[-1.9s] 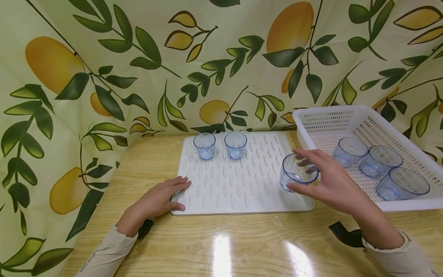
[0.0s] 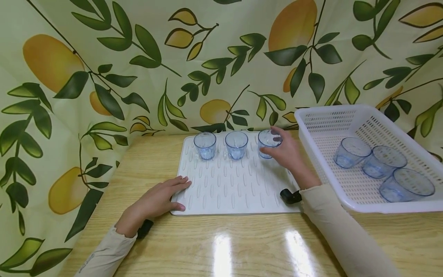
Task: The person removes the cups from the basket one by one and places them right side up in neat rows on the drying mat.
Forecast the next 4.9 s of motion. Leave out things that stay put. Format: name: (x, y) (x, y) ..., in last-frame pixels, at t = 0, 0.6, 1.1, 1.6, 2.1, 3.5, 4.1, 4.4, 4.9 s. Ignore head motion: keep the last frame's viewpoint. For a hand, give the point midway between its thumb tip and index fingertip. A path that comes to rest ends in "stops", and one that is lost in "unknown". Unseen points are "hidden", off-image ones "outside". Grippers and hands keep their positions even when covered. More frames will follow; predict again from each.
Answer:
clear blue cup: (352, 152) (352, 152) (352, 152) (352, 152) (352, 152) (352, 152) (352, 152) (352, 152) (343, 152)
right hand: (269, 138) (270, 137) (271, 137) (271, 137) (274, 136) (335, 124) (348, 138) (354, 145) (343, 147)

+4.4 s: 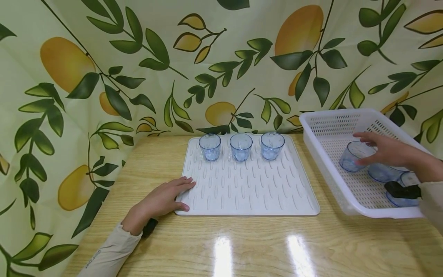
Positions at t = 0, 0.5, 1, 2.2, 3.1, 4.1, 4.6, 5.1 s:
clear blue cup: (357, 156) (347, 156) (344, 154) (349, 147) (356, 149) (340, 159) (331, 163) (305, 166)
right hand: (359, 149) (347, 152) (344, 150) (348, 142) (354, 147) (341, 156) (330, 160) (302, 163)

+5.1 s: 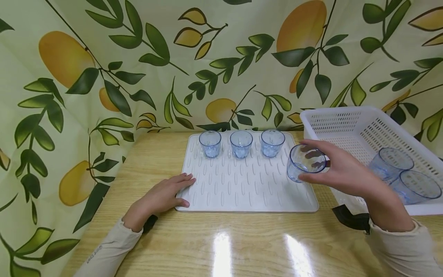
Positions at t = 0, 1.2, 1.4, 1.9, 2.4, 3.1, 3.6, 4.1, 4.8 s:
clear blue cup: (305, 163) (237, 166) (232, 165) (215, 167) (209, 169) stops
right hand: (302, 160) (233, 164) (228, 163) (212, 165) (206, 167) (204, 167) (209, 162) (233, 159) (273, 165)

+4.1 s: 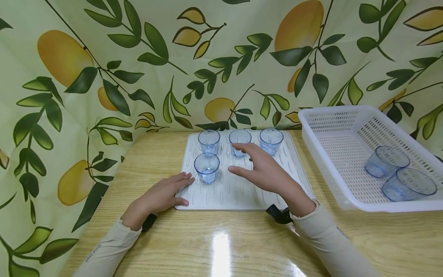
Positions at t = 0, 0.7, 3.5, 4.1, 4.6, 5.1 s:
clear blue cup: (409, 185) (409, 185) hidden (373, 178) (366, 178) (364, 180)
right hand: (232, 157) (272, 163) unknown

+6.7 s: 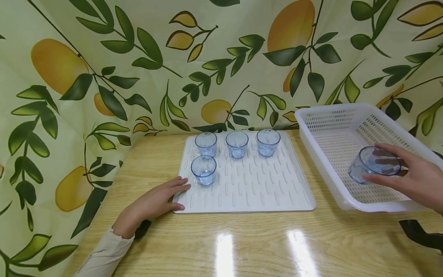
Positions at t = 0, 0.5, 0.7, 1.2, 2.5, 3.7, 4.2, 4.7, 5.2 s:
clear blue cup: (374, 165) (369, 164) (363, 165) (355, 157) (290, 167) (253, 169) (244, 169) (240, 169) (239, 169)
right hand: (379, 160) (371, 159) (364, 160) (353, 154) (287, 164) (251, 168) (240, 166) stops

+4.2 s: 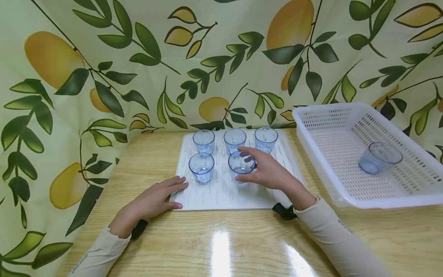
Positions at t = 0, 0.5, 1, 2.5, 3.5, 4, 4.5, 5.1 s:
right hand: (238, 164) (235, 164) (235, 164) (285, 152) (342, 152) (373, 149) (386, 148) (383, 152)

